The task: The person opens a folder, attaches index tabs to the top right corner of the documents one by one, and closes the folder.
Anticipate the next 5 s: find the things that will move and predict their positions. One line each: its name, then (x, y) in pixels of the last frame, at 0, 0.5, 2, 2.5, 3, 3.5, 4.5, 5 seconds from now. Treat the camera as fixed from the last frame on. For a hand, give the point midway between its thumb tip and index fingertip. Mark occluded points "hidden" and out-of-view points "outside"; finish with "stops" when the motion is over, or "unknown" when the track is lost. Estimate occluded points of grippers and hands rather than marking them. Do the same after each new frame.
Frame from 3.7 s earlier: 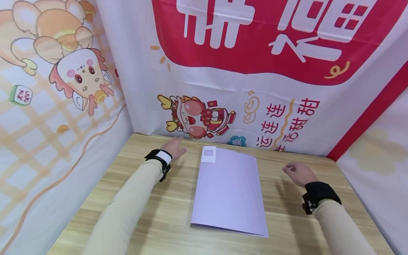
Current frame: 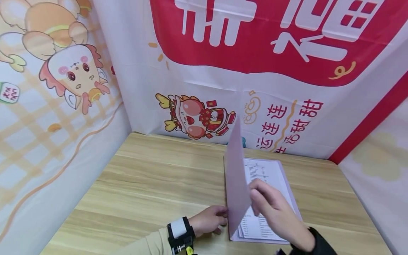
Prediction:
lilac folder with clipped documents: (249, 195) (237, 196) (227, 192) (228, 192) (228, 192) (228, 194) (226, 195) (213, 201)
left hand: (226, 216) (210, 201) (178, 177) (178, 178) (177, 178) (177, 176) (176, 180) (165, 184)
right hand: (246, 196) (190, 196) (169, 217) (195, 190) (226, 179) (229, 183) (228, 191) (219, 197)

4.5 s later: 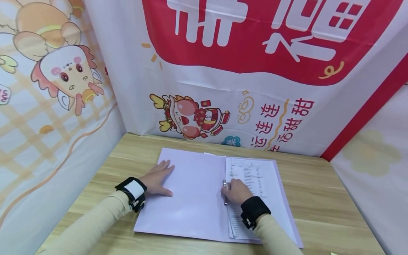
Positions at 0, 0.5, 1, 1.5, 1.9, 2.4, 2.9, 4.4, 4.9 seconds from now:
lilac folder with clipped documents: (221, 194) (208, 200) (205, 201) (202, 205) stops
pad of yellow index tabs: (333, 254) (333, 254) (333, 254) (333, 254) (333, 254) (333, 254) (333, 254) (333, 254) (319, 244)
left hand: (171, 180) (160, 184) (158, 185) (163, 181) (165, 174) (192, 167) (227, 214) (233, 249) (233, 248)
right hand: (223, 190) (214, 196) (211, 198) (207, 202) (207, 204) (210, 201) (241, 204) unknown

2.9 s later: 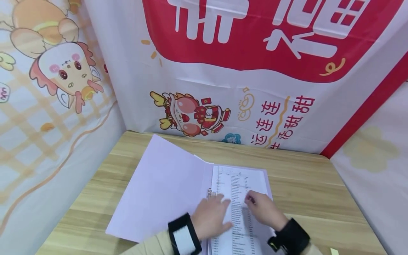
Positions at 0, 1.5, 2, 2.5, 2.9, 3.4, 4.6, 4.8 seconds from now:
pad of yellow index tabs: (335, 252) (335, 252) (319, 242) (306, 233) (297, 227) (258, 222) (249, 220) (250, 219)
left hand: (228, 211) (234, 245) (234, 245) (234, 239) (242, 219) (244, 213) stops

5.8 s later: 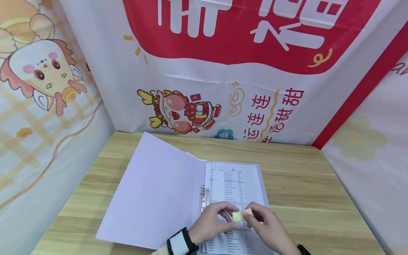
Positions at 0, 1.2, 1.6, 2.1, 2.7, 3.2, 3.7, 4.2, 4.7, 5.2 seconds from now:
pad of yellow index tabs: (238, 217) (235, 216) (235, 217) (236, 217) (236, 217) (231, 216) (230, 225) outside hidden hidden
single yellow index tab: (245, 213) (239, 211) (240, 211) (240, 211) (245, 210) (253, 208) (258, 208) (259, 212) (256, 213) (255, 212)
left hand: (236, 217) (236, 218) (234, 217) (232, 218) (234, 216) (234, 219) (236, 230) outside outside outside
right hand: (240, 215) (241, 212) (242, 213) (244, 211) (252, 209) (259, 208) (265, 210) (264, 213) (262, 214) (261, 213)

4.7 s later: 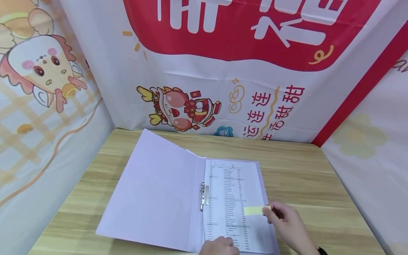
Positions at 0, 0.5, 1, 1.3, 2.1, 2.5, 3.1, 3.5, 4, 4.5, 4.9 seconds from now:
single yellow index tab: (256, 210) (254, 210) (259, 202) (265, 187) (262, 164) (258, 166) stops
right hand: (261, 211) (260, 211) (266, 204) (268, 188) (263, 166) stops

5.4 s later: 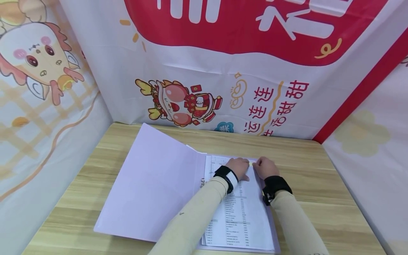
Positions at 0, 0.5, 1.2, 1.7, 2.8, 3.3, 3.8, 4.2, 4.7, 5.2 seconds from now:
left hand: (245, 173) (245, 172) (246, 172) (246, 172) (245, 173) (245, 174) (245, 174) (247, 174) (249, 175) (251, 187)
right hand: (254, 165) (258, 166) (254, 165) (253, 165) (253, 164) (253, 167) (257, 168) (259, 168) (263, 172) (265, 182)

